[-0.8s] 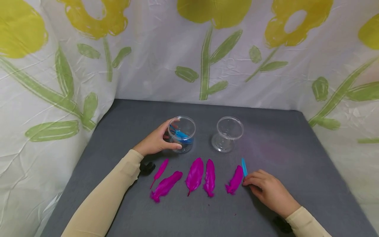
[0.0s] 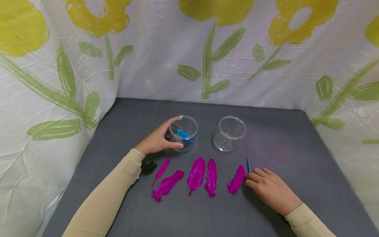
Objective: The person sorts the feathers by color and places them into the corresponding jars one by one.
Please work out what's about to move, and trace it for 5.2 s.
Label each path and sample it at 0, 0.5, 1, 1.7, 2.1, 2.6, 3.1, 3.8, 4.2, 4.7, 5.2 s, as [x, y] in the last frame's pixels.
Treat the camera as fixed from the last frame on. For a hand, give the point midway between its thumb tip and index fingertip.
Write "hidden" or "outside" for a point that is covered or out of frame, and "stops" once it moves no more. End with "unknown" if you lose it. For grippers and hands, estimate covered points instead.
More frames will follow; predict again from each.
small blue feather: [249, 165] [251, 165] [254, 163] hidden hidden hidden [183, 133] [181, 134] [181, 134] hidden hidden
left hand: [179, 131] [179, 131] [179, 131] [178, 132] [178, 132] [178, 132] [178, 132] [178, 132] [177, 132] [170, 133] [145, 169]
right hand: [244, 185] [247, 185] [247, 184] [241, 175] [215, 167] [194, 142] [183, 129] [180, 128] [183, 128] [218, 124] [229, 119]

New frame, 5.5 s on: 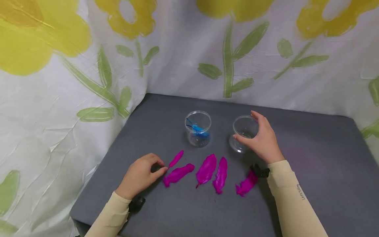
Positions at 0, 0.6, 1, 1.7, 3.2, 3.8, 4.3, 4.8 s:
small thin magenta feather: [176, 159] [176, 159] [178, 161] [181, 153] [241, 126] [235, 134] [231, 142] [231, 142]
left hand: [162, 168] [165, 170] [165, 171] [169, 164] [225, 126] [235, 129] [233, 128] [192, 154]

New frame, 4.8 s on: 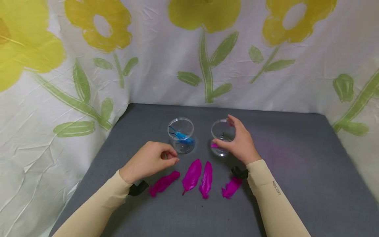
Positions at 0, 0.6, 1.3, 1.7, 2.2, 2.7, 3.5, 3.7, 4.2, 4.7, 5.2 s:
long fluffy magenta feather: [164, 183] [165, 183] [164, 183] [165, 182] [163, 183] [165, 182] [166, 182] [167, 179] [172, 167] [192, 147] [210, 132]
left hand: [174, 160] [150, 192] [151, 193] [151, 192] [150, 191] [152, 190] [152, 189] [153, 187] [159, 172] [178, 151] [199, 134]

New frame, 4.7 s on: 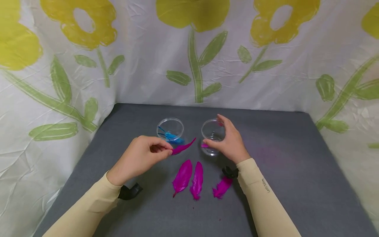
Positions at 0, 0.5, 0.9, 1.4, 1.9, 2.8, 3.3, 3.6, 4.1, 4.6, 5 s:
long fluffy magenta feather: [182, 147] [200, 132] [212, 128] [214, 131] [208, 136] [205, 134] stops
left hand: [168, 153] [189, 135] [203, 128] [208, 131] [207, 131] [192, 142] [173, 174] [171, 189] [173, 196] [173, 193] [175, 191]

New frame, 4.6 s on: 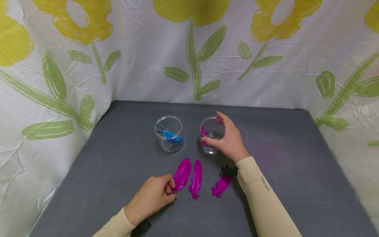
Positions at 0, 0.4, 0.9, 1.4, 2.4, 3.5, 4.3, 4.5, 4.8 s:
broad magenta feather: [182, 174] [182, 174] [184, 176] [186, 176] [185, 146] [209, 126] [214, 132] [214, 137] [214, 137]
left hand: [172, 192] [173, 191] [172, 190] [171, 189] [171, 158] [195, 131] [207, 131] [208, 127] [206, 126]

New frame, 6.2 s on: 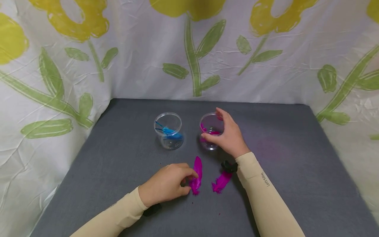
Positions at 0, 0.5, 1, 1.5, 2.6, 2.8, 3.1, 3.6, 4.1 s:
narrow magenta feather: [197, 174] [198, 173] [198, 172] [198, 170] [197, 168] [198, 168] [196, 163] [194, 161] [201, 143]
left hand: [190, 183] [192, 190] [195, 192] [195, 188] [196, 193] [197, 191] [199, 183] [200, 164] [201, 139]

